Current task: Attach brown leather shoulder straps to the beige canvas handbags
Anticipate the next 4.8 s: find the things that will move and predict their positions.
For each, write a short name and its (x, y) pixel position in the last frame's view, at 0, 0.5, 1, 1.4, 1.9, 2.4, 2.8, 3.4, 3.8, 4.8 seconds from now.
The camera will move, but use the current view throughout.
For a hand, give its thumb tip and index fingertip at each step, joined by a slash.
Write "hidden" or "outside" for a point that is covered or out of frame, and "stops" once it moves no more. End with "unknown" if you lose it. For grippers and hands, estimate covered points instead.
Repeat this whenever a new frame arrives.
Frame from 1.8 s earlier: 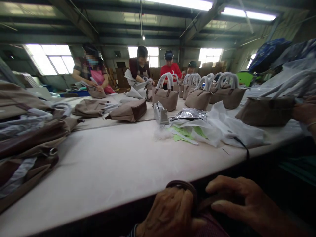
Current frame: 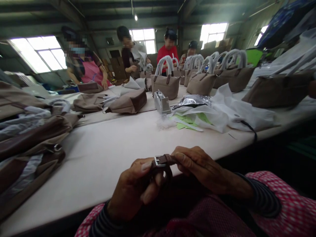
brown leather shoulder strap: (162, 167) (143, 153) (139, 153) (138, 158) (138, 155) (134, 153) (132, 149) (132, 144) (133, 144) (127, 131)
left hand: (154, 161)/(164, 183) (126, 147)/(136, 158) (114, 146)/(139, 155) unknown
right hand: (177, 155)/(182, 173) (150, 168)/(148, 172) (147, 164)/(146, 159) (153, 163)/(149, 163) (142, 152)/(142, 151) (146, 149)/(141, 146) (140, 152)/(136, 153) (138, 153)/(140, 150) (146, 146)/(144, 142) (186, 118)/(188, 121)

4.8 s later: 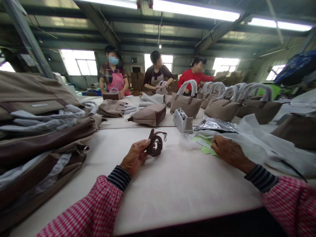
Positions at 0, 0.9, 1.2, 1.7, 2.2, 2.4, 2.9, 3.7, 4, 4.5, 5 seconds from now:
brown leather shoulder strap: (155, 145) (156, 144) (157, 144) (154, 141) (155, 145) (155, 145) (160, 153) (158, 154) (157, 153) stops
white paper wrapping strip: hidden hidden (201, 144) (173, 164) (167, 162) (166, 168) (167, 158) (161, 153) (162, 152) (160, 154) (159, 155)
right hand: (214, 143)/(215, 146) (216, 145)/(215, 146) (199, 146)/(201, 151) (165, 158)/(169, 161) (161, 151)/(159, 151) (169, 164)/(159, 160) (164, 160)/(164, 166) (160, 154)/(162, 156) (159, 151)/(163, 152) (158, 150)/(164, 157) (158, 154)/(163, 157)

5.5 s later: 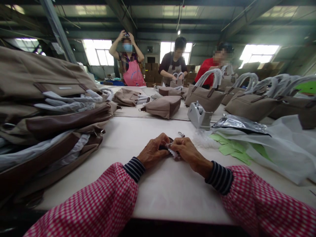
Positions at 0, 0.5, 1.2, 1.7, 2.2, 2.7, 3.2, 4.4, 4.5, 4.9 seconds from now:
brown leather shoulder strap: (168, 146) (170, 146) (174, 149) (170, 146) (168, 147) (173, 149) (172, 147) (168, 146) stops
white paper wrapping strip: (173, 151) (174, 151) (171, 147) (171, 153) (175, 148) (178, 142) (179, 150) (174, 151) stops
beige canvas handbag: (64, 120) (64, 120) (64, 120) (64, 120) (64, 120) (64, 120) (64, 120) (78, 110) (67, 93) (39, 10)
left hand: (171, 153)/(169, 146) (169, 152)/(169, 147) (168, 152)/(167, 143) (173, 152)/(167, 144) (173, 156)/(173, 150) (175, 150)/(176, 152) (175, 162)/(176, 164) (70, 107)/(67, 110) (55, 82)/(52, 89) outside
right hand: (167, 145)/(174, 150) (172, 141)/(173, 143) (173, 137)/(174, 141) (173, 152)/(172, 158) (172, 142)/(174, 148) (174, 138)/(176, 143) (176, 149)/(180, 155) (172, 152)/(172, 154) stops

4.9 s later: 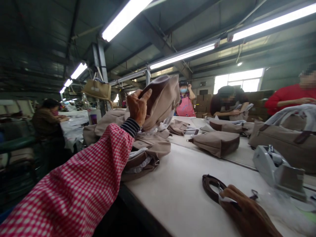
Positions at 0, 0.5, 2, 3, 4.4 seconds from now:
brown leather shoulder strap: (216, 189) (233, 203) hidden (236, 184) (236, 184)
white paper wrapping strip: (225, 198) hidden hidden (239, 191) (236, 188)
beige canvas handbag: (159, 102) (174, 160) (172, 230) (171, 201) (173, 211)
left hand: (150, 90)/(149, 99) (156, 140)/(154, 146) (151, 186)/(152, 191) (171, 162)/(176, 162) (181, 179)/(184, 179)
right hand: (221, 200)/(222, 203) (228, 202)/(218, 197) unknown

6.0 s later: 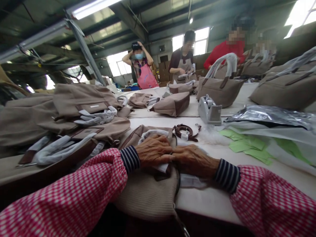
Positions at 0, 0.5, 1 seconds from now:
beige canvas handbag: (151, 174) (146, 168) (149, 165)
left hand: (173, 159)/(169, 160) (156, 154)/(153, 151) (156, 146)/(148, 145)

